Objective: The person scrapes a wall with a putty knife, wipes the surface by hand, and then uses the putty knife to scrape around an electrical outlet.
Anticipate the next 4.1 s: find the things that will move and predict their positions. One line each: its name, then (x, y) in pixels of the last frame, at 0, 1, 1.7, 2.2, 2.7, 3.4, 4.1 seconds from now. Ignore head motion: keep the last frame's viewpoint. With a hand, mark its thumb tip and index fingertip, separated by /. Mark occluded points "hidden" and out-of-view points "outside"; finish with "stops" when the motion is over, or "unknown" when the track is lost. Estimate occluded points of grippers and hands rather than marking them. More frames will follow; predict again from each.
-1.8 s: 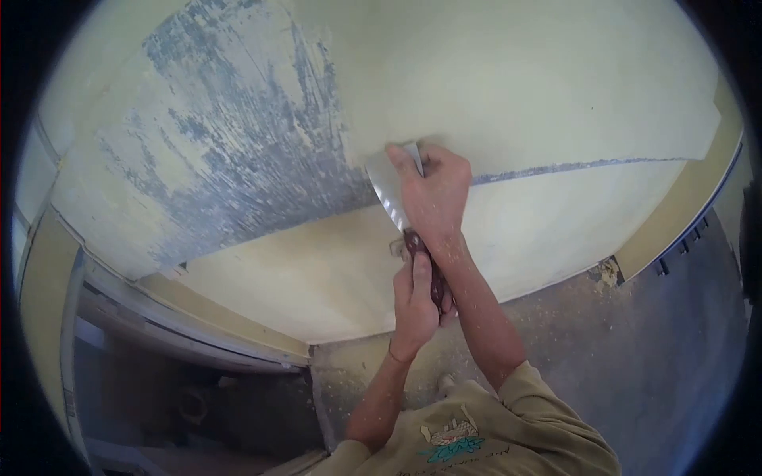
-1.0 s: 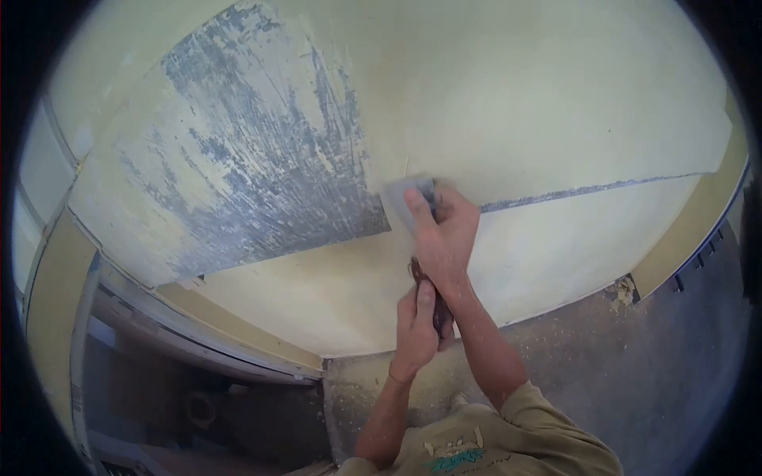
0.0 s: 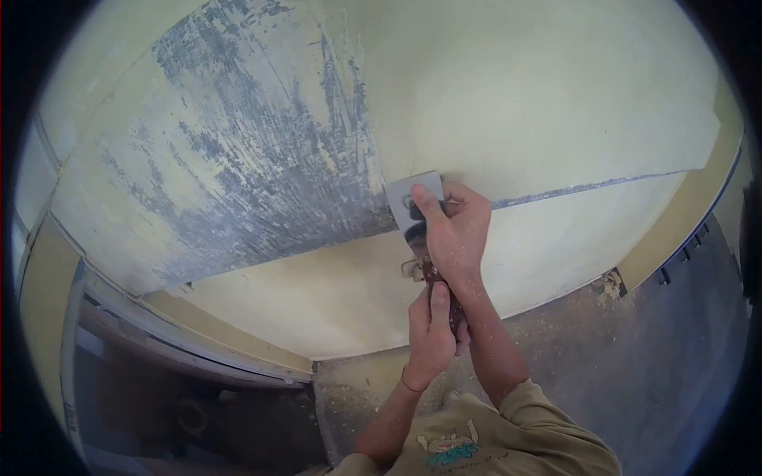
putty knife with red-brown handle: (425, 256) (427, 252) (419, 257) (425, 267) (429, 279) (448, 267) (432, 281)
left hand: (435, 281)/(459, 299) (433, 276)/(460, 296) (423, 280)/(446, 303) (428, 293)/(443, 314) (433, 300)/(451, 319) (433, 329)/(430, 323) (469, 258)/(444, 262)
right hand: (418, 187)/(425, 210) (420, 184)/(428, 205) (412, 184)/(413, 201) (427, 202)/(425, 223) (425, 225)/(430, 247) (453, 297)/(446, 284) (433, 310)/(438, 278)

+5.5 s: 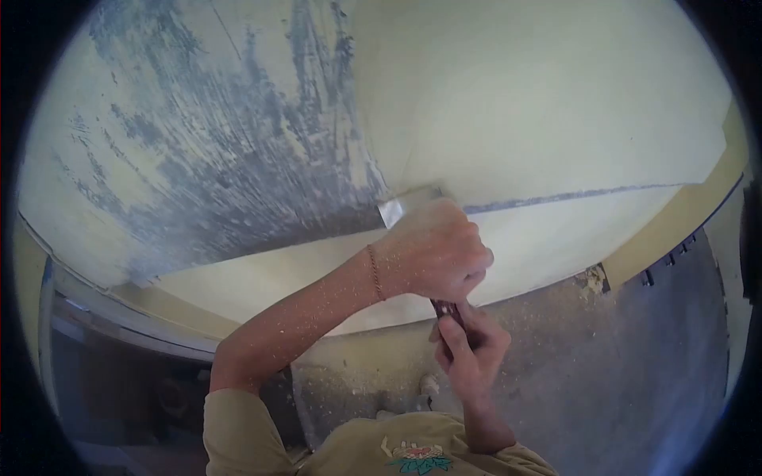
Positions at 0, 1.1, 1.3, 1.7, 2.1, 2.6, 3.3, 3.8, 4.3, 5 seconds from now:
putty knife with red-brown handle: (438, 292) (431, 281) (423, 271) (426, 270) (426, 261) (430, 273) (434, 274) (463, 101) (484, 423) (401, 414)
left hand: (468, 270)/(450, 266) (459, 249)/(439, 253) (456, 239)/(434, 242) (459, 243)/(439, 245) (467, 230)/(445, 233) (463, 248)/(445, 248) (474, 243)/(452, 243) (540, 73)/(497, 49) (342, 394)/(343, 386) (346, 430)/(348, 428)
right hand: (447, 322)/(450, 298) (438, 313)/(438, 292) (432, 308)/(434, 284) (436, 310)/(438, 285) (438, 306)/(441, 280) (433, 312)/(439, 290) (439, 317)/(443, 293) (467, 210)/(469, 188) (476, 424)/(480, 423) (409, 426)/(416, 419)

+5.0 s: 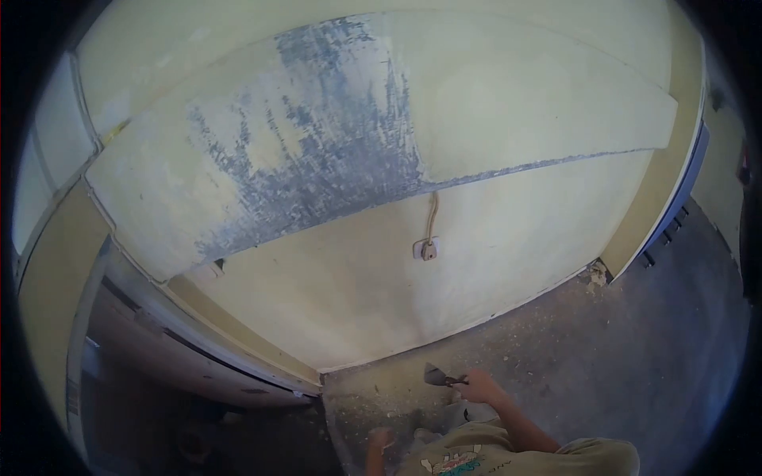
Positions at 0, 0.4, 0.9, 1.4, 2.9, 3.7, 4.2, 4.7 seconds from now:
putty knife with red-brown handle: (445, 378) (445, 309) (421, 249) (424, 193) (418, 177) (414, 166) (412, 164) (425, 177)
left hand: (391, 429)/(392, 428) (410, 350)/(422, 349) (427, 260)/(436, 265) (427, 201)/(426, 200) (421, 185)/(423, 189) (414, 175)/(417, 180) (414, 169)/(417, 177) (426, 180)/(430, 187)
right hand: (455, 386)/(459, 383) (453, 337)/(448, 334) (438, 227)/(443, 236) (410, 149)/(416, 152) (404, 133)/(416, 139) (401, 122)/(414, 130) (402, 119)/(416, 129) (413, 129)/(425, 140)

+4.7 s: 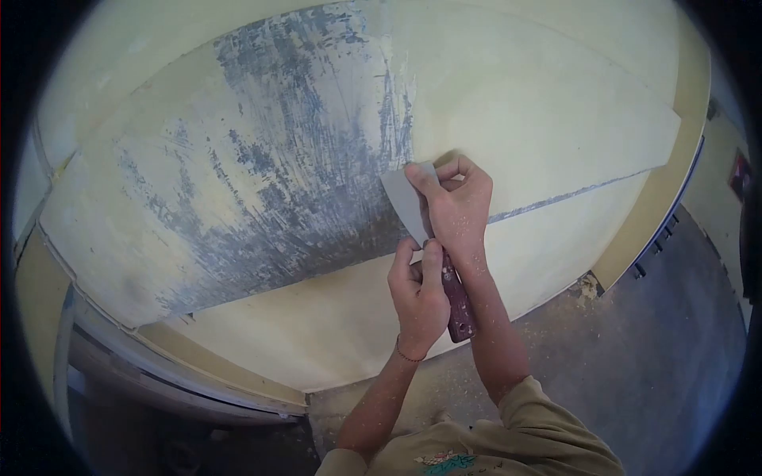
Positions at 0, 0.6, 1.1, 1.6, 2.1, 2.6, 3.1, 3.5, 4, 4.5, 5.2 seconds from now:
putty knife with red-brown handle: (429, 243) (433, 236) (441, 244) (441, 239) (341, 440) (355, 437) (367, 434) (381, 371) (408, 210) (404, 191) (415, 191)
left hand: (430, 248)/(434, 255) (438, 240)/(441, 247) (445, 243)/(449, 255) (444, 236)/(449, 247) (358, 410)/(366, 416) (361, 403)/(368, 408) (361, 422)/(366, 426) (374, 363)/(371, 375) (396, 201)/(435, 181) (410, 175)/(434, 147) (422, 169)/(441, 147)
right hand: (415, 173)/(429, 188) (427, 163)/(437, 180) (430, 172)/(444, 189) (436, 166)/(447, 185) (480, 438)/(483, 436) (451, 430)/(454, 422) (394, 448)/(391, 441) (391, 408)/(396, 377) (425, 283)/(429, 228) (418, 242)/(419, 201) (427, 242)/(428, 205)

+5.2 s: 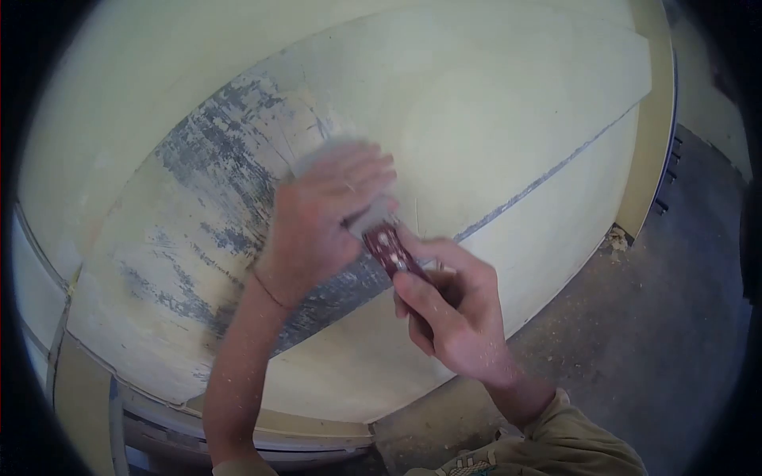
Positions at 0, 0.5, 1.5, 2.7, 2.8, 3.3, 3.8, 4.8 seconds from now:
putty knife with red-brown handle: (376, 232) (370, 218) (374, 218) (362, 216) (362, 205) (367, 222) (371, 216) (355, 184)
left hand: (382, 205)/(390, 177) (378, 189)/(381, 162) (381, 188)/(382, 158) (366, 180)/(371, 152) (366, 172)/(371, 143) (367, 184)/(374, 158) (368, 180)/(380, 155) (354, 163)/(370, 136)
right hand: (399, 282)/(394, 242) (393, 280)/(391, 234) (401, 267)/(396, 227) (381, 264)/(375, 234) (386, 260)/(379, 230) (383, 281)/(380, 254) (387, 255)/(379, 230) (387, 238)/(378, 215)

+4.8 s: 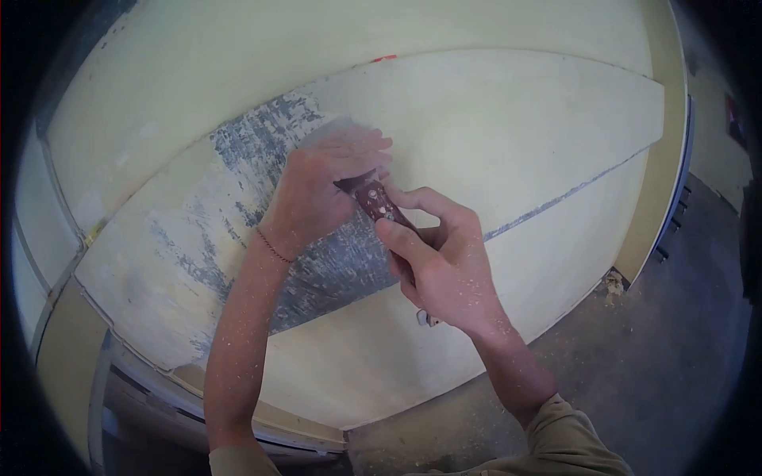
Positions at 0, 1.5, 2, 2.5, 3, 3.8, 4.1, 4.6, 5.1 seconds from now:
putty knife with red-brown handle: (369, 190) (349, 175) (352, 175) (493, 445) (537, 429) (412, 322) (353, 242) (351, 230) (340, 192)
left hand: (370, 175)/(385, 156) (348, 170)/(367, 143) (347, 172)/(367, 145) (413, 453)/(413, 437) (306, 162)/(222, 156) (389, 318)/(419, 292) (367, 226)/(348, 218) (361, 211)/(342, 199) (363, 193)/(342, 181)
right hand: (386, 231)/(382, 216) (369, 219)/(368, 207) (376, 220)/(375, 206) (481, 455)/(484, 441) (538, 436)/(541, 438) (432, 362)/(428, 314) (368, 272)/(362, 245) (358, 252)/(354, 231) (350, 227)/(350, 207)

